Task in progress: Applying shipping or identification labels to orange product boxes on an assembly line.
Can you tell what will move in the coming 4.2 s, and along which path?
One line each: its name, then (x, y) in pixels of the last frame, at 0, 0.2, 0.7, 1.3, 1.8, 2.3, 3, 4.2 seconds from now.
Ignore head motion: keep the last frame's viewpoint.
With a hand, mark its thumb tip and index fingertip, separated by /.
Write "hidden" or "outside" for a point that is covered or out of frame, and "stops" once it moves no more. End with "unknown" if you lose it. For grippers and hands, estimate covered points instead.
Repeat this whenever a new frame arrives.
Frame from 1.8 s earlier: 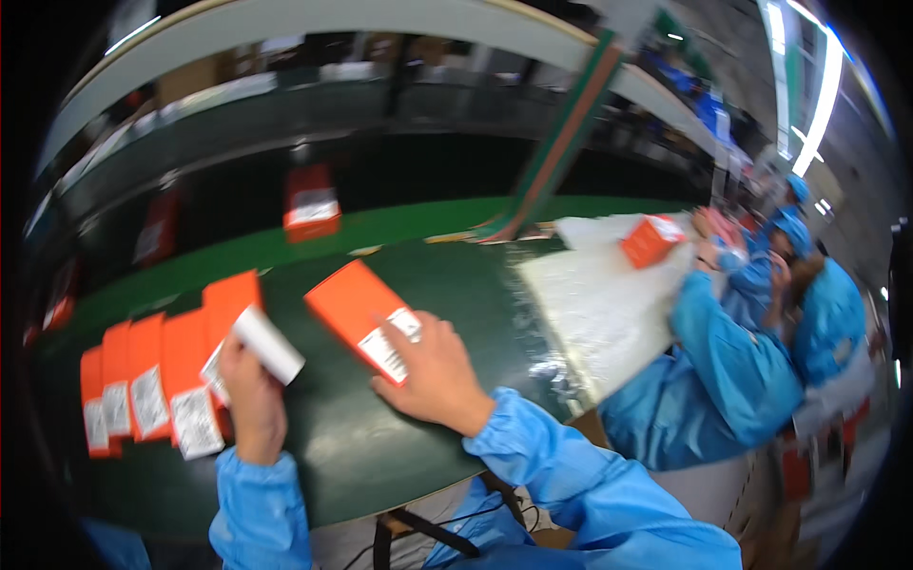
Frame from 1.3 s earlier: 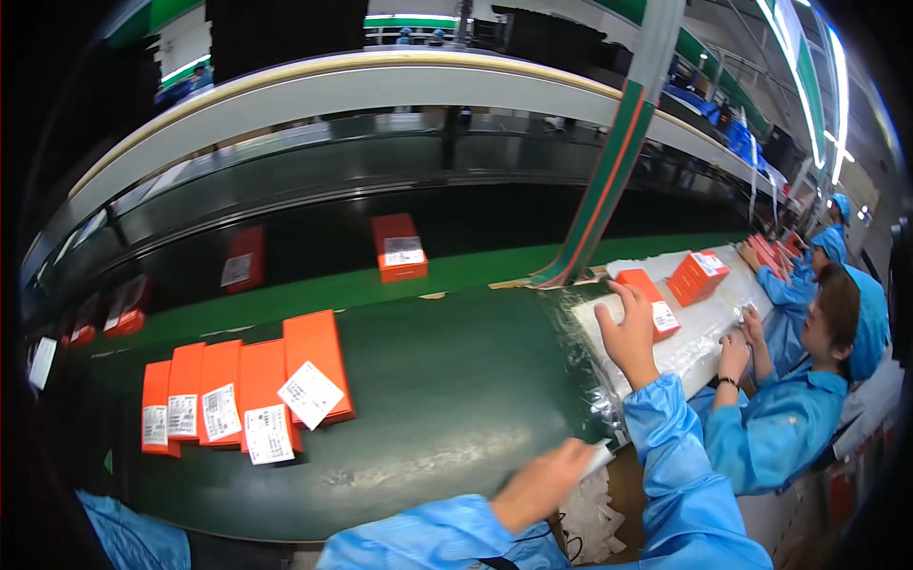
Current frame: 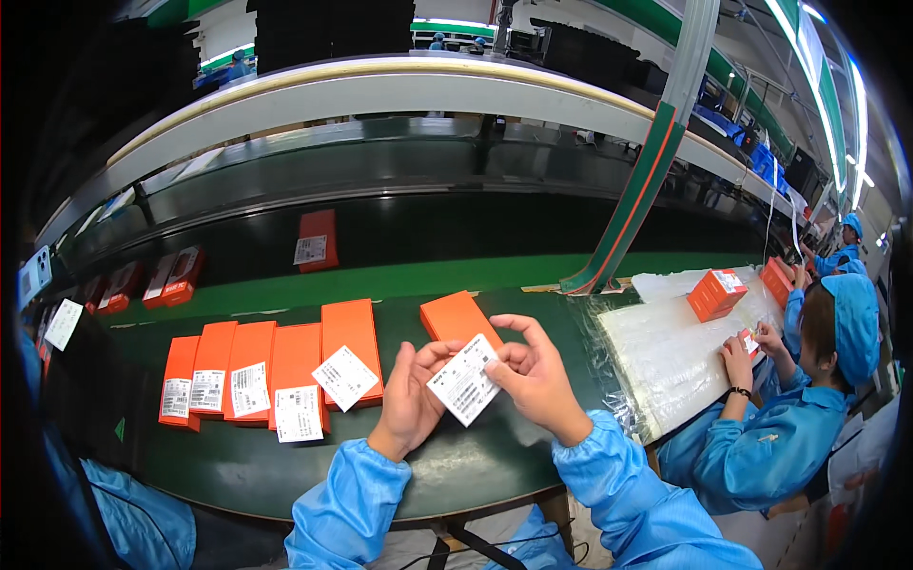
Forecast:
orange product box: (461, 331) (461, 331) (461, 331) (461, 331) (461, 331) (461, 331) (512, 320) (642, 311)
orange product box: (317, 239) (317, 239) (317, 239) (317, 239) (317, 239) (317, 239) (317, 239) (428, 226)
white barcode label: (466, 379) (449, 405) (451, 420) (465, 375) (487, 359) (486, 360) (540, 340) hidden
white barcode label: (310, 249) (310, 249) (310, 249) (310, 249) (310, 249) (310, 249) (310, 249) (432, 234)
white label backing paper: hidden hidden hidden (438, 370) (373, 332) (380, 334) (388, 341) hidden
left hand: (433, 352)/(457, 343) (458, 372)/(467, 365) (464, 386)/(466, 384) (434, 361)/(433, 365) (373, 336)/(367, 325) (379, 338)/(371, 325) (387, 345)/(377, 330) (429, 360)/(421, 349)
right hand: (483, 372)/(488, 327) (466, 380)/(471, 349) (466, 394)/(462, 371) (486, 369)/(488, 366) (501, 351)/(505, 355) (498, 352)/(504, 356) (522, 365)/(545, 324) (423, 261)/(446, 224)

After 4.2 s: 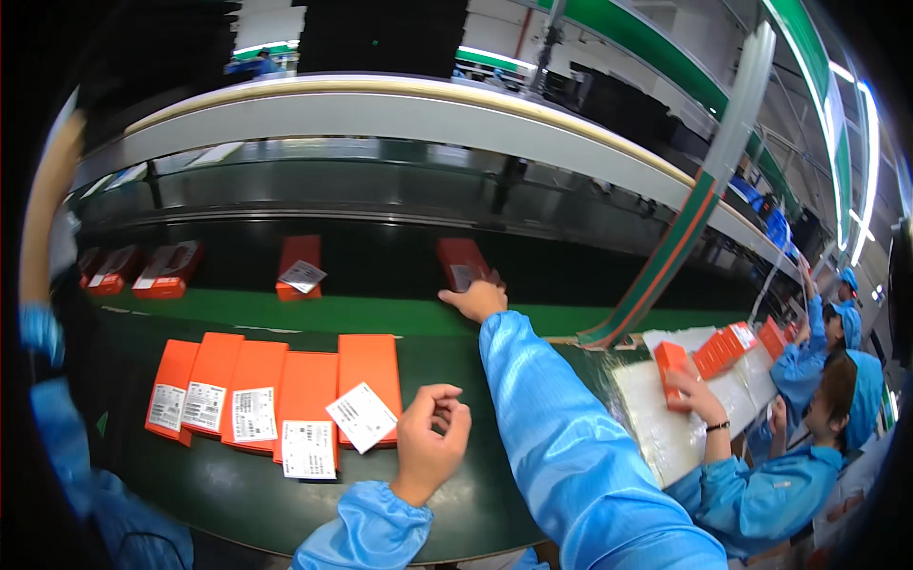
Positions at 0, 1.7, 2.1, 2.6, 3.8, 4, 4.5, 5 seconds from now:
orange product box: (464, 266) (499, 403) stops
white barcode label: (469, 276) (518, 458) (506, 468) (505, 467) (516, 427) (514, 427) (515, 426) (521, 420)
left hand: (465, 407)/(458, 395) (501, 435)/(510, 428) (498, 441)/(499, 437) (498, 446)/(505, 441) (417, 381)/(416, 368) (418, 381)/(418, 370) (423, 382)/(426, 372) (427, 385)/(427, 377)
right hand: (450, 300)/(477, 265) (506, 451)/(508, 404) (493, 457)/(500, 420) (496, 462)/(502, 434) (527, 417)/(532, 416) (525, 417)/(530, 417) (525, 417)/(530, 417) (510, 431)/(539, 388)

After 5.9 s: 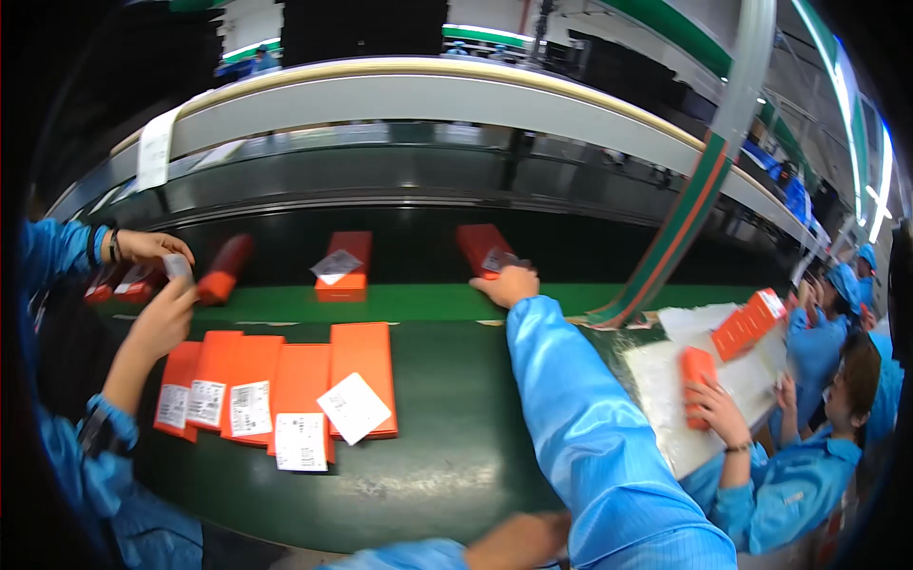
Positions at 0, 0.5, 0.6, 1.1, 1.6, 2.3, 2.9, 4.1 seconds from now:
orange product box: (486, 251) (518, 393) stops
white barcode label: (502, 261) (535, 433) (549, 434) (520, 432) (470, 475) (514, 479) (530, 436) (541, 420)
white label backing paper: hidden hidden hidden hidden hidden hidden (483, 410) (428, 408)
left hand: (558, 543)/(568, 533) (567, 540)/(578, 529) (526, 450)/(531, 441) (499, 417)/(495, 415) (502, 422)/(510, 418) (508, 441)/(505, 435) (485, 424)/(477, 421) (420, 389)/(426, 394)
right hand: (475, 284)/(505, 266) (525, 436)/(541, 396) (538, 426)/(555, 388) (519, 398)/(534, 360) (511, 434)/(508, 425) (508, 447)/(502, 429) (546, 426)/(550, 421) (551, 403)/(556, 401)

